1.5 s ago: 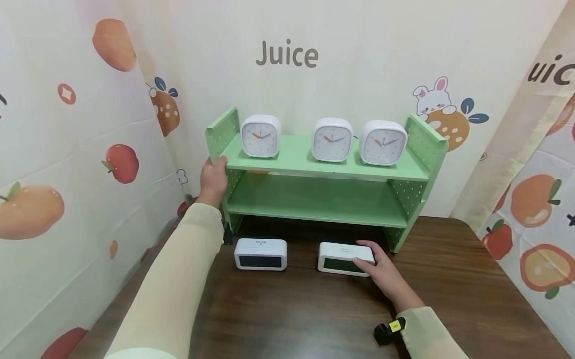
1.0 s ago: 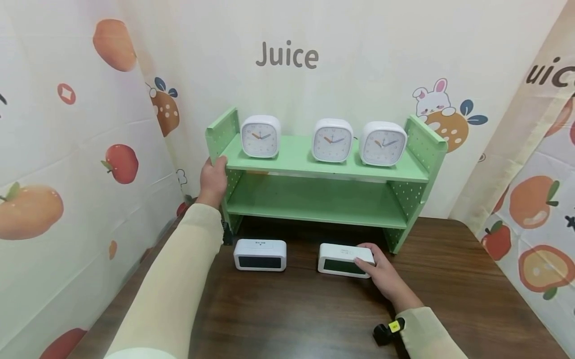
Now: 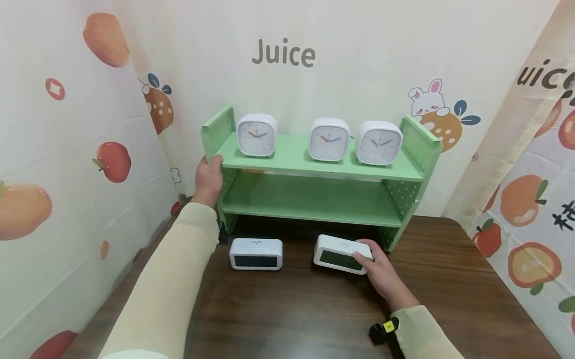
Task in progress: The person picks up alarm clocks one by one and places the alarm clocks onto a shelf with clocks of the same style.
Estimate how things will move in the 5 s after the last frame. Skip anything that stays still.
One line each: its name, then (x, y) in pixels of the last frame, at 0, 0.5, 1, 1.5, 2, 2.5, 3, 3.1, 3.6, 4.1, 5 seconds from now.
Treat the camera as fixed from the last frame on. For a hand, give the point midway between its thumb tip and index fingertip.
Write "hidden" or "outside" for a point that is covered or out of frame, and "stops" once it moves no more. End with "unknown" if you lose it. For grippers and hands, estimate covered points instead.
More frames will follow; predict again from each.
white rectangular digital alarm clock: (342, 254) (335, 241) (316, 219) (292, 205) (282, 200) (275, 198) (269, 197) (268, 197) (262, 197) stops
right hand: (356, 249) (350, 234) (329, 210) (305, 196) (293, 187) (285, 187) (279, 187) (279, 187) (272, 187) (272, 186) (296, 189)

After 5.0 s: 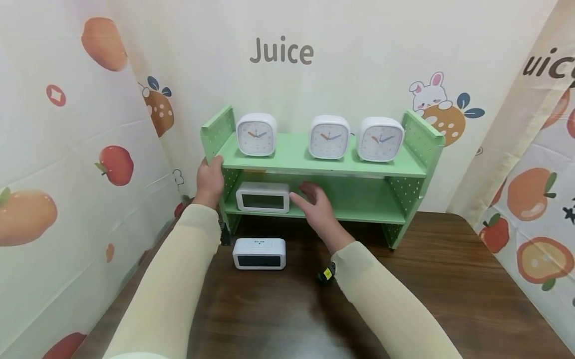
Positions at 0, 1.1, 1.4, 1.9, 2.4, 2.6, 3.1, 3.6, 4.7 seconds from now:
white rectangular digital alarm clock: (260, 254) (260, 254) (260, 254) (259, 254) (260, 254) (260, 254) (260, 254) (261, 251) (306, 243)
right hand: (297, 188) (286, 231) (276, 240) (269, 246) (266, 248) (265, 248) (266, 248) (268, 245) (314, 237)

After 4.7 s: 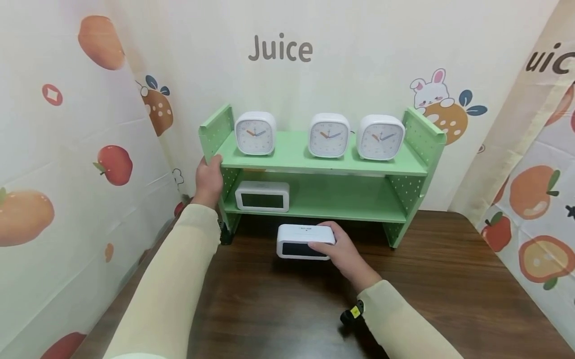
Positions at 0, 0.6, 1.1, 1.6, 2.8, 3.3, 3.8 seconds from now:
white rectangular digital alarm clock: (305, 242) (329, 230) (347, 209) (352, 203) (347, 200) stops
right hand: (314, 236) (338, 223) (356, 201) (362, 194) (356, 188) stops

